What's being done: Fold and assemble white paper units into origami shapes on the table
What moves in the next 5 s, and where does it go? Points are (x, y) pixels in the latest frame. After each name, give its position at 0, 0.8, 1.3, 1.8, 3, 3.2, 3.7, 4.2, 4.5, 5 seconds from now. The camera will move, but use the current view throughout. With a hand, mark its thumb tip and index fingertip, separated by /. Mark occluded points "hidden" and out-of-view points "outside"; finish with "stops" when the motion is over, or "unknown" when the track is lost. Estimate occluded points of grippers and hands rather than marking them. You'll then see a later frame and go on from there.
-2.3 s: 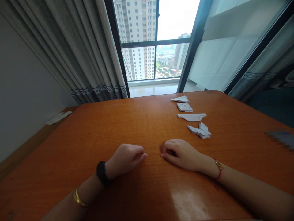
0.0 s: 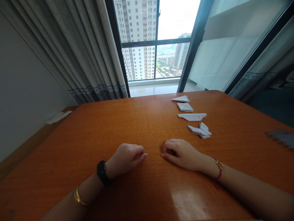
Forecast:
pile of folded white paper units: (192, 117) (192, 117) (192, 117) hidden (163, 140) (163, 139) (158, 137) (153, 136) (149, 133) (147, 129)
left hand: (145, 155)/(141, 159) (145, 155)/(140, 159) (145, 154)/(141, 158) (146, 153)/(142, 157) (149, 150)/(144, 127) (147, 144)/(143, 126) (141, 124)/(142, 121) (153, 158)/(150, 129) (154, 144)/(146, 119) (153, 132)/(149, 117)
right hand: (164, 155)/(166, 156) (164, 155)/(166, 156) (168, 135)/(168, 136) unknown

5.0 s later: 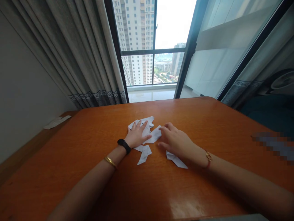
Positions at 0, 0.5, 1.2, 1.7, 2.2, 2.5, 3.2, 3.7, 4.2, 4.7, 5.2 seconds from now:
pile of folded white paper units: (145, 133) (143, 132) (144, 129) (131, 127) (110, 126) (96, 125) stops
left hand: (151, 136)/(147, 121) (150, 163)/(150, 131) (147, 127)/(144, 124) (142, 128)/(138, 120) unknown
right hand: (161, 143)/(160, 133) (160, 141)/(161, 135) (157, 129)/(157, 124) (171, 141)/(170, 133) (174, 139)/(173, 128) (165, 149)/(163, 142) (167, 159)/(179, 165) (168, 157)/(180, 163) (167, 156)/(179, 162) stops

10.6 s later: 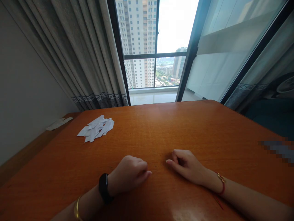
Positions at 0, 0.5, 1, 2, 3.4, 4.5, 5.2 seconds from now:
left hand: (148, 172)/(141, 176) (148, 173)/(141, 176) (148, 173)/(141, 177) (148, 172)/(140, 176) (148, 171)/(141, 176) (147, 171)/(141, 176) (110, 124)/(104, 120)

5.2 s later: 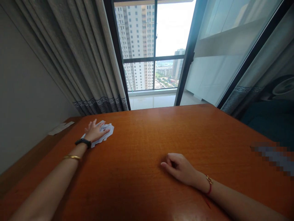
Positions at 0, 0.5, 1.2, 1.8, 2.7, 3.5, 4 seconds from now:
pile of folded white paper units: (99, 134) (116, 141) (147, 134) (143, 132) (142, 129) stops
white paper butterfly shape: hidden hidden hidden (157, 139) (152, 153) stops
tapered folded white paper unit: hidden hidden hidden hidden (161, 139) (164, 127) (165, 120)
long folded white paper unit: hidden hidden hidden hidden (142, 142) (141, 133) (145, 142)
left hand: (110, 130)/(105, 125) (120, 138)/(118, 130) (149, 154)/(145, 133) (139, 147)/(138, 145) (136, 138)/(135, 142) (136, 133)/(134, 133) (140, 140)/(138, 141)
right hand: (163, 163)/(172, 168) (161, 162)/(169, 166) (146, 148)/(146, 134) (158, 146)/(160, 135) (162, 149)/(161, 136) (167, 126)/(168, 120) (169, 120)/(172, 117)

